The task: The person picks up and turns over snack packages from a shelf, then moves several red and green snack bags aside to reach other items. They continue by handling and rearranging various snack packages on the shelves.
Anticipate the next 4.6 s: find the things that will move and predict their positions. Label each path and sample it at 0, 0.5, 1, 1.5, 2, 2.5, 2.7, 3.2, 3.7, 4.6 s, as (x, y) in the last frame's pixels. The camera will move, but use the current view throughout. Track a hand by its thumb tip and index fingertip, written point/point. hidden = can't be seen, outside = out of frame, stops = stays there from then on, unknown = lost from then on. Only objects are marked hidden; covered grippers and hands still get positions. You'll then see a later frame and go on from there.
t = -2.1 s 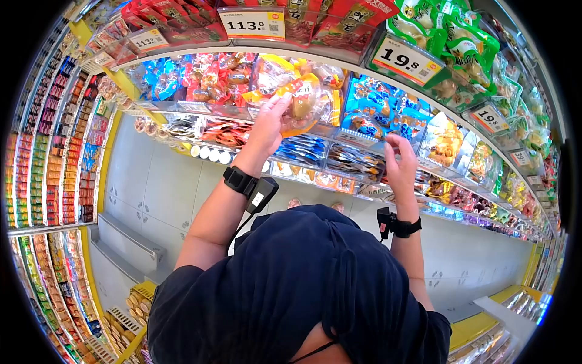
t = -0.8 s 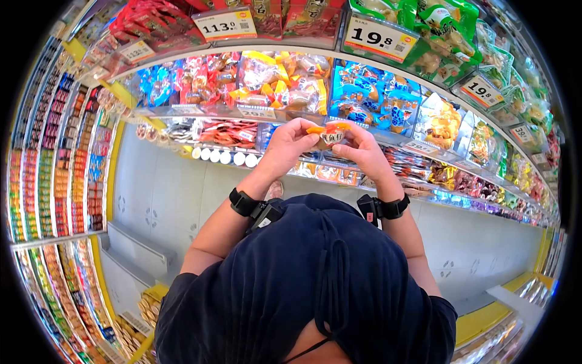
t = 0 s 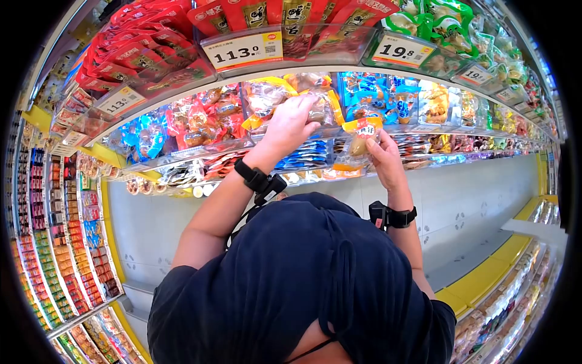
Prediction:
orange-edged clear snack packet: (361, 139) (360, 129) (346, 127) (351, 132) (354, 136) (340, 145) (328, 149) (294, 162) (264, 169) (260, 175)
orange-edged clear snack packet: (318, 107) (317, 100) (334, 125) hidden hidden hidden hidden hidden hidden hidden
orange-edged clear snack packet: hidden (270, 95) (270, 95) (269, 96) (286, 110) (330, 133) hidden hidden hidden hidden
left hand: (317, 124)/(316, 101) (318, 110)/(316, 95) (346, 145)/(338, 119) (258, 90)/(251, 89) (271, 105)/(269, 108) (311, 128)/(316, 120) (301, 124)/(315, 120) (286, 137)/(300, 132) (248, 149)/(264, 139) (243, 155)/(260, 144)
right hand: (368, 139)/(362, 129) (368, 126)/(359, 118) (343, 121)/(332, 117) (362, 119)/(348, 110) (365, 115)/(337, 115) (346, 115)/(332, 113) (329, 124)/(324, 115) (299, 129)/(297, 117) (306, 78)/(311, 74) (320, 101)/(317, 88)

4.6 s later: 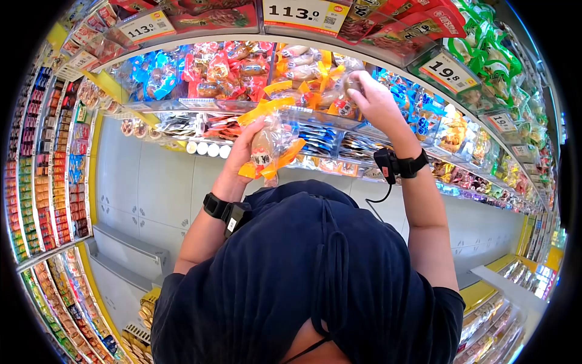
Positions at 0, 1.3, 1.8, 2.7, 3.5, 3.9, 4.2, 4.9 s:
orange-edged clear snack packet: (269, 146) (262, 144) (260, 144) (247, 152) (243, 152) stops
left hand: (259, 120)/(278, 114) (251, 120)/(272, 117) (249, 120)/(271, 115) (235, 128)/(253, 119) (231, 127)/(251, 119) (228, 130)/(247, 120) (228, 130)/(246, 121) (228, 133)/(245, 126)
right hand: (351, 92)/(351, 78) (344, 72)/(343, 68) (345, 58)/(352, 54) (354, 47)/(358, 44) unknown

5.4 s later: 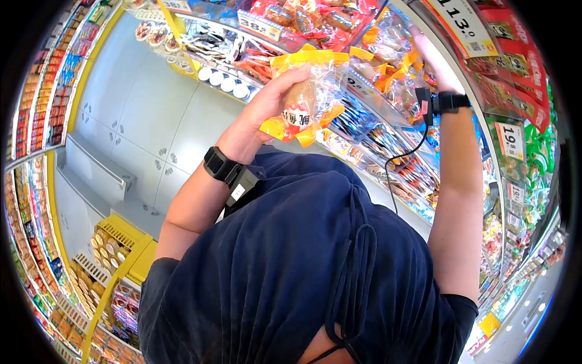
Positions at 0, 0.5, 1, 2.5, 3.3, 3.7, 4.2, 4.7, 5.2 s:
orange-edged clear snack packet: (305, 100) (320, 88) (352, 87) (327, 69) (321, 69) (337, 73) (356, 88) (353, 80) (347, 80)
orange-edged clear snack packet: hidden hidden hidden hidden hidden hidden (375, 84) (429, 101) (411, 95)
orange-edged clear snack packet: hidden hidden (371, 89) (386, 52) (380, 52) (405, 51) stops
left hand: (304, 68)/(322, 69) (323, 55)/(340, 58) (345, 44)/(363, 58) (325, 50)/(332, 44) (315, 51)/(323, 46) (341, 61)/(345, 54) (363, 82)/(364, 64) (352, 75)/(353, 59) (346, 73)/(346, 56)
right hand: (409, 26)/(413, 16) (406, 67)/(410, 54) (365, 93)/(370, 76) (387, 66)/(392, 48) (379, 70)/(386, 45) (366, 90)/(383, 69) (371, 106)/(383, 95) (442, 110)/(443, 101) (435, 82)/(434, 76)

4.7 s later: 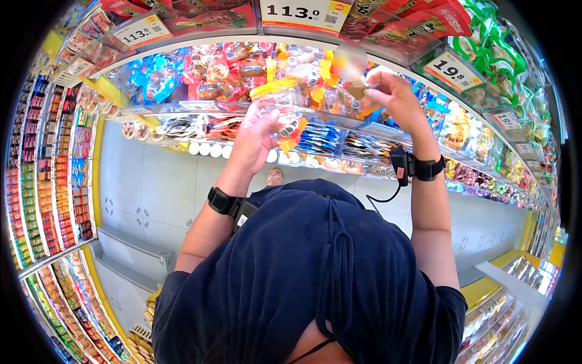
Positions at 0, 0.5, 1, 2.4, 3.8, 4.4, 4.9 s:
orange-edged clear snack packet: (280, 114) (275, 117) (274, 116) (291, 97) hidden hidden hidden
left hand: (275, 112)/(275, 98) (269, 114)/(267, 100) (265, 116)/(269, 102) (302, 106)/(299, 85) (293, 89)/(294, 69) (296, 92)/(295, 75) (309, 73)/(301, 56)
right hand: (367, 91)/(364, 83) (358, 70)/(360, 64) (358, 69)/(361, 65) (333, 91)/(334, 83) (337, 59)/(333, 46) (327, 60)/(319, 45) (327, 62)/(321, 54)

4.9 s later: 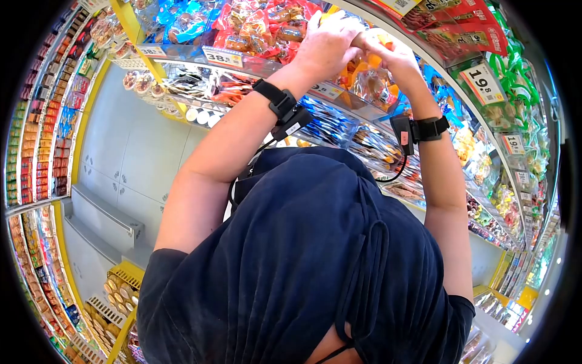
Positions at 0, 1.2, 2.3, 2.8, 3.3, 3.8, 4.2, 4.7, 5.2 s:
left hand: (361, 47)/(359, 29) (337, 32)/(347, 15) (345, 37)/(347, 19) (353, 40)/(353, 22) (366, 64)/(364, 43) (359, 65)/(362, 52) (350, 57)/(359, 46) (346, 56)/(356, 47) (350, 54)/(362, 39)
right hand: (373, 48)/(366, 40) (379, 20)/(377, 19) (386, 54)/(386, 51) (379, 50)/(383, 44) (387, 58)/(388, 51) (378, 77)/(381, 64) (369, 88)/(375, 68) (375, 55)/(383, 49) (378, 61)/(380, 50)

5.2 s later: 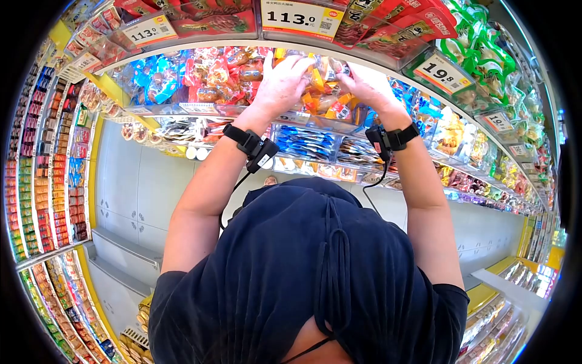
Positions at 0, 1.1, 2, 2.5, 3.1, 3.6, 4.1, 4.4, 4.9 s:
orange-edged clear snack packet: hidden (338, 103) (360, 105) (367, 95) (359, 85) (352, 90) stops
left hand: (305, 80)/(313, 62) (310, 84)/(315, 66) (336, 76)/(337, 73) (332, 86)/(335, 81) (329, 87)/(332, 83) (329, 89)/(333, 74) (324, 87)/(329, 76) (326, 87)/(330, 71) (336, 88)/(346, 74)
right hand: (336, 77)/(337, 64) (338, 113)/(330, 106) (369, 99)/(363, 96) (381, 85)/(379, 81) (368, 73)/(369, 66) (349, 80)/(345, 68) (350, 79)/(345, 68) (360, 87)/(360, 76) (362, 103)/(353, 92)

